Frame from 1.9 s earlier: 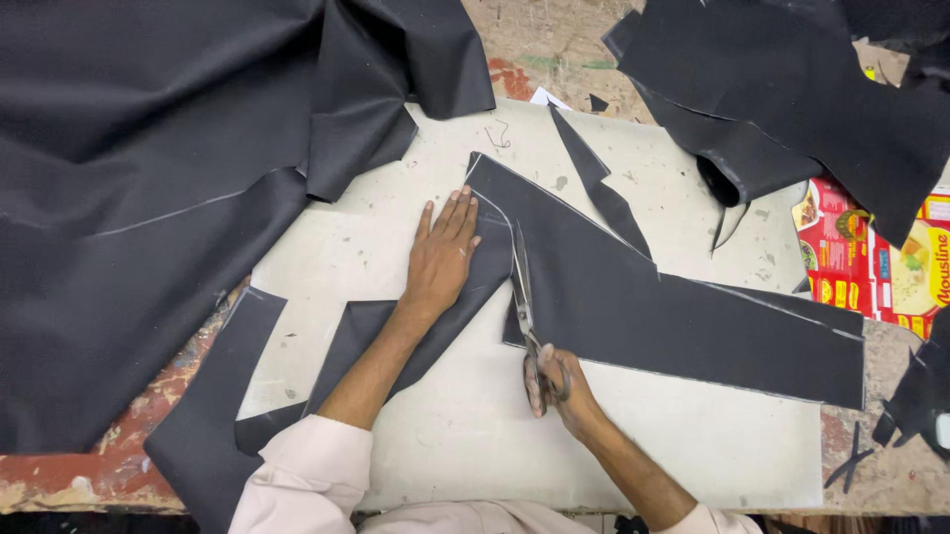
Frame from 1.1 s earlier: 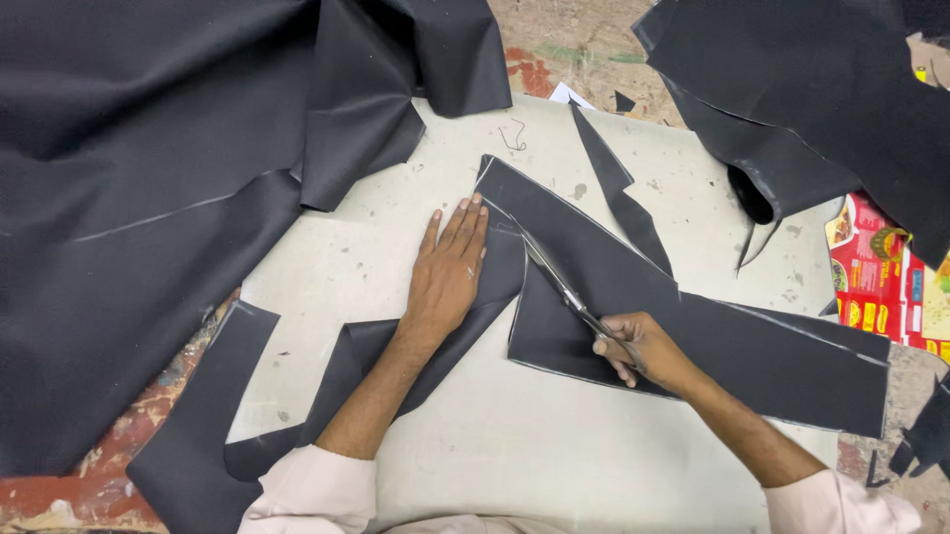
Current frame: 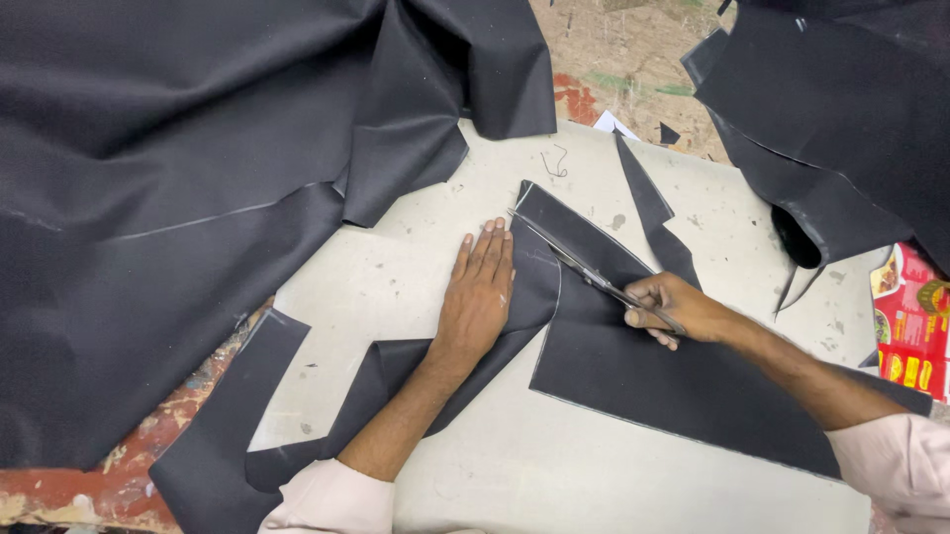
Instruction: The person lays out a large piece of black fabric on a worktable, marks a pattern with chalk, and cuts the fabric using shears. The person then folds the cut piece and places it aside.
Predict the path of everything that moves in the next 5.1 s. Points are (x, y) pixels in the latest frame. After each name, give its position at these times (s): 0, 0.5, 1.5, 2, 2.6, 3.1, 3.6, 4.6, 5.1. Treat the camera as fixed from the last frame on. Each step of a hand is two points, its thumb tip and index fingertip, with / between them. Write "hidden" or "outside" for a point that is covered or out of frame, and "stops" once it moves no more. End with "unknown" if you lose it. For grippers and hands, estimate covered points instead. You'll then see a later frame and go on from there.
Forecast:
large metal tailor's shears: (606, 286) (590, 334) (480, 266) (572, 414) (597, 477) (589, 468) stops
long tapered chalk-marked black fabric piece: (705, 383) (705, 383) (705, 383) (705, 383) (734, 407) outside (844, 504) (939, 489) (939, 489)
wide black fabric panel, greyish back: (846, 111) (846, 111) (846, 111) (846, 111) (846, 111) (846, 111) (846, 111) (905, 145) (921, 141)
small triangular black fabric scrap: hidden hidden (527, 180) (492, 140) (487, 149) stops
left hand: (511, 270)/(506, 236) (479, 213)/(480, 197) (525, 181)/(516, 164) (523, 167)/(517, 133) (612, 215)/(616, 203) outside (620, 301)/(619, 283) (616, 226)/(628, 201) (801, 267)/(814, 248)
right hand: (623, 324)/(640, 327) (618, 335)/(615, 382) (464, 261)/(453, 296) (543, 453)/(578, 459) (639, 516)/(648, 482) (859, 458)/(879, 420) (939, 503)/(934, 468) (945, 319)/outside outside

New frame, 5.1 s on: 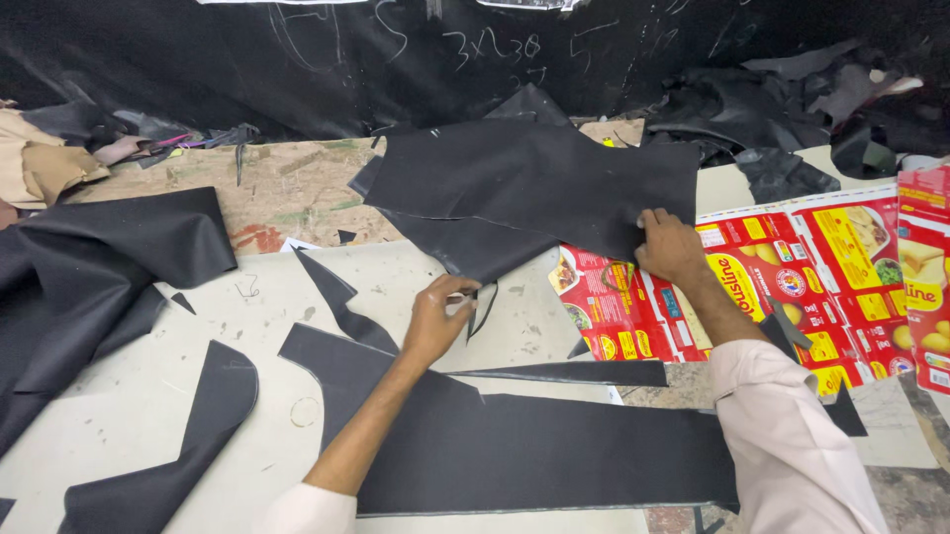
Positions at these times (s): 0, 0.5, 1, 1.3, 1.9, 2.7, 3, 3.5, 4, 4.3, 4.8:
wide black fabric panel, greyish back: (534, 178) (533, 153) (504, 279) (532, 516) (481, 390) (445, 418) stops
wide black fabric panel, chalk-edged: (475, 246) (475, 246) (475, 246) (475, 246) (476, 210) (493, 189) (546, 276) (687, 507) (519, 435) (476, 328) (488, 333)
left hand: (473, 299)/(475, 281) (474, 193)/(482, 169) (254, 296)/(267, 272) (267, 441)/(259, 413) (318, 319)/(309, 285) (252, 402)/(243, 375) (316, 372)/(305, 348) (528, 533)/(545, 509) (346, 453)/(340, 376) (306, 396)/(248, 353) (306, 381)/(274, 348)
right hand: (638, 244)/(640, 221) (634, 177)/(619, 162) (786, 388)/(768, 336) (747, 378)/(752, 345) (571, 223)/(584, 203) (582, 74)/(585, 71) unknown

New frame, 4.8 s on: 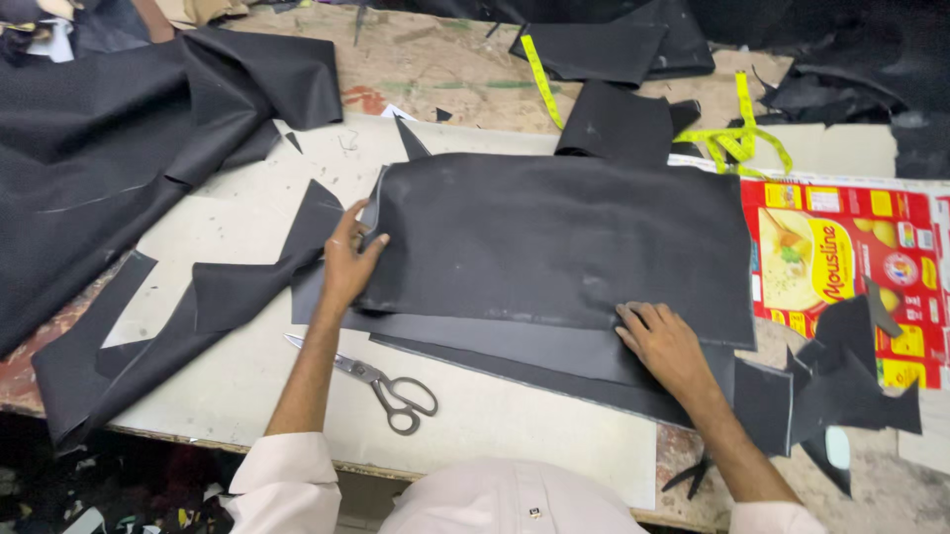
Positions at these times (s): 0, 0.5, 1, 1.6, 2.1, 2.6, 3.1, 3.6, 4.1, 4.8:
wide black fabric panel, chalk-edged: (557, 240) (545, 272) (539, 280) (548, 282) (546, 277) (540, 275) (538, 284) (545, 286) (546, 284) (547, 277)
left hand: (383, 239)/(362, 201) (344, 274)/(325, 243) (342, 275)/(318, 233) (350, 268)/(322, 229) (323, 267)/(308, 214) (321, 287)/(310, 225) (314, 281)/(296, 234) (321, 278)/(308, 250) (314, 280)/(281, 246) (322, 277)/(297, 218)
right hand: (621, 332)/(622, 307) (603, 376)/(587, 353) (659, 375)/(673, 355) (705, 368)/(723, 375) (702, 364)/(717, 337) (684, 370)/(714, 335) (715, 379)/(741, 374) (714, 373)/(728, 381) (703, 371)/(731, 377) (704, 355)/(719, 323)

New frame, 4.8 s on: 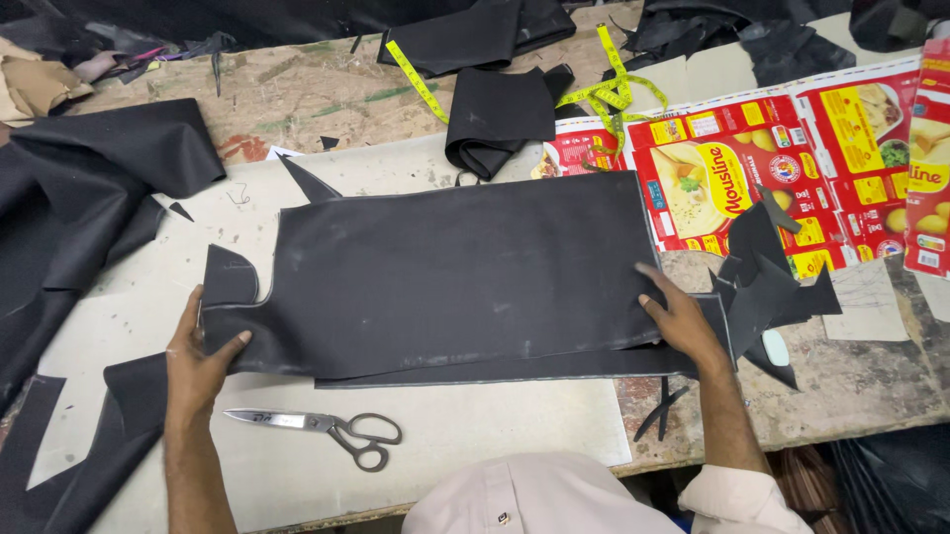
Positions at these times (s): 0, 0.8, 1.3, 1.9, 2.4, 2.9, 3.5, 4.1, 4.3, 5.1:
wide black fabric panel, chalk-edged: (453, 274) (457, 275) (427, 245) stops
black fabric panel with armhole curve: (500, 116) (500, 116) (497, 110) (516, 61) (628, 231) (843, 428) (460, 334) (483, 330) (492, 326) (428, 343)
left hand: (249, 338)/(203, 287) (246, 340)/(237, 305) (416, 351)/(414, 328) (457, 292)/(454, 264) (551, 218)/(460, 122) (534, 366)/(546, 300) (280, 325)/(276, 301) (322, 338)/(297, 311) (316, 346)/(287, 317) (276, 359)/(245, 354)
right hand: (642, 298)/(646, 263) (648, 290)/(651, 266) (504, 160)/(475, 135) (534, 50)/(520, 31) (695, 91)/(663, 67) (949, 343)/(897, 319) (613, 267)/(604, 236) (614, 379)/(620, 362) (650, 344)/(660, 341) (576, 395)/(582, 377)

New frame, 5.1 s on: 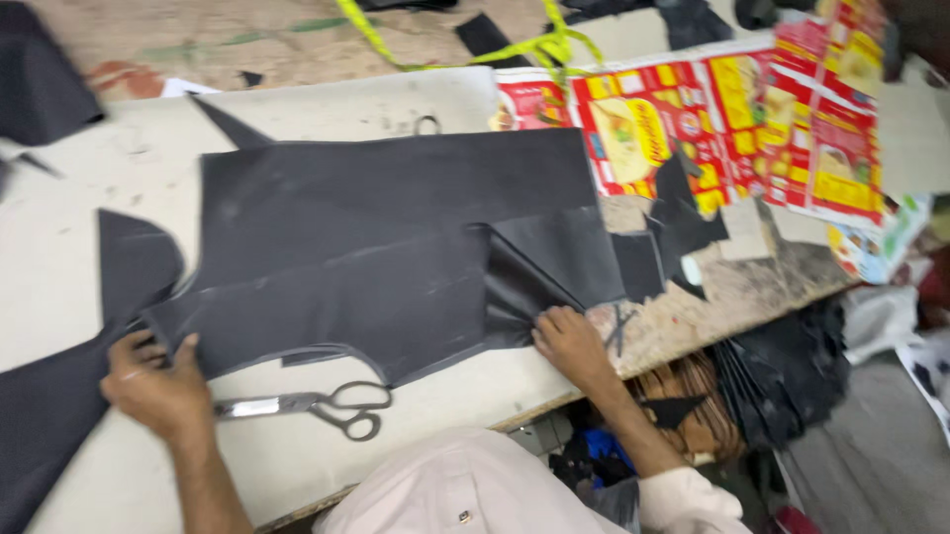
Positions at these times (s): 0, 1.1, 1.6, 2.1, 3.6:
long tapered chalk-marked black fabric piece: (635, 264) (635, 264) (635, 264) (635, 264) (512, 312)
black fabric panel with armhole curve: (386, 304) (398, 285) (406, 297) (438, 242) (412, 242)
left hand: (197, 344)/(153, 343) (185, 354)/(138, 349) (199, 337)/(149, 326) (318, 141)/(284, 53) (307, 353)/(308, 318)
right hand: (534, 336)/(539, 319) (603, 275)/(623, 257) (564, 285)/(574, 251) (509, 340)/(530, 271) (643, 276)/(661, 265)

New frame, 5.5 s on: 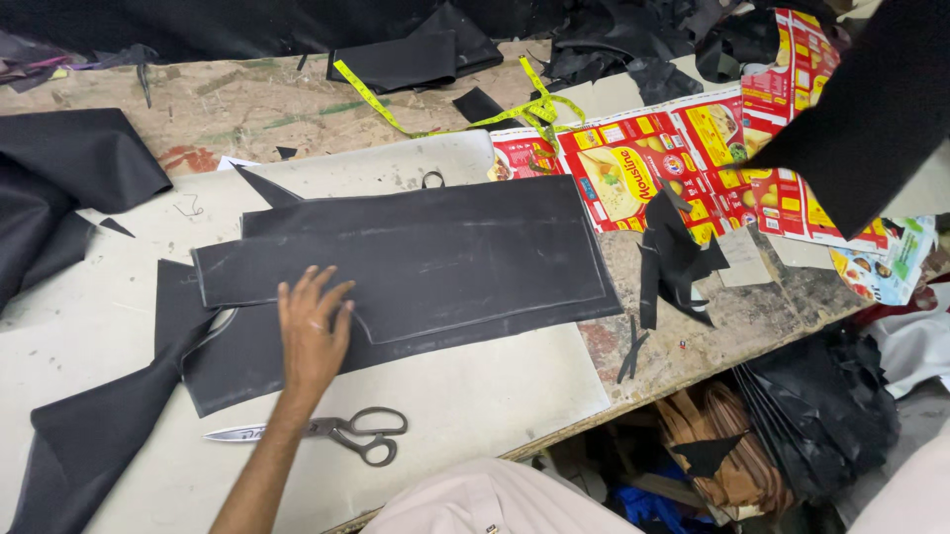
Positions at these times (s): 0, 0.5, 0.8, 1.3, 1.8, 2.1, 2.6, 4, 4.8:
long tapered chalk-marked black fabric piece: hidden (476, 121) (503, 137) (429, 272) (413, 285) (404, 278) (190, 251) hidden hidden
angular black fabric offcut: (89, 438) (89, 438) (89, 438) (89, 438) (89, 438) (89, 438) (89, 438) (95, 465) (527, 358)
wide black fabric panel, chalk-edged: (416, 211) (416, 211) (416, 211) (416, 211) (430, 209) (397, 216) (319, 284) (352, 29) (437, 27)
left hand: (349, 307)/(349, 286) (392, 262)/(417, 262) (253, 239)/(279, 211) (273, 240)/(227, 231) (222, 307)/(177, 297) (258, 327)/(242, 305) (322, 371)/(301, 349) (150, 473)/(80, 457) (491, 425)/(527, 392)

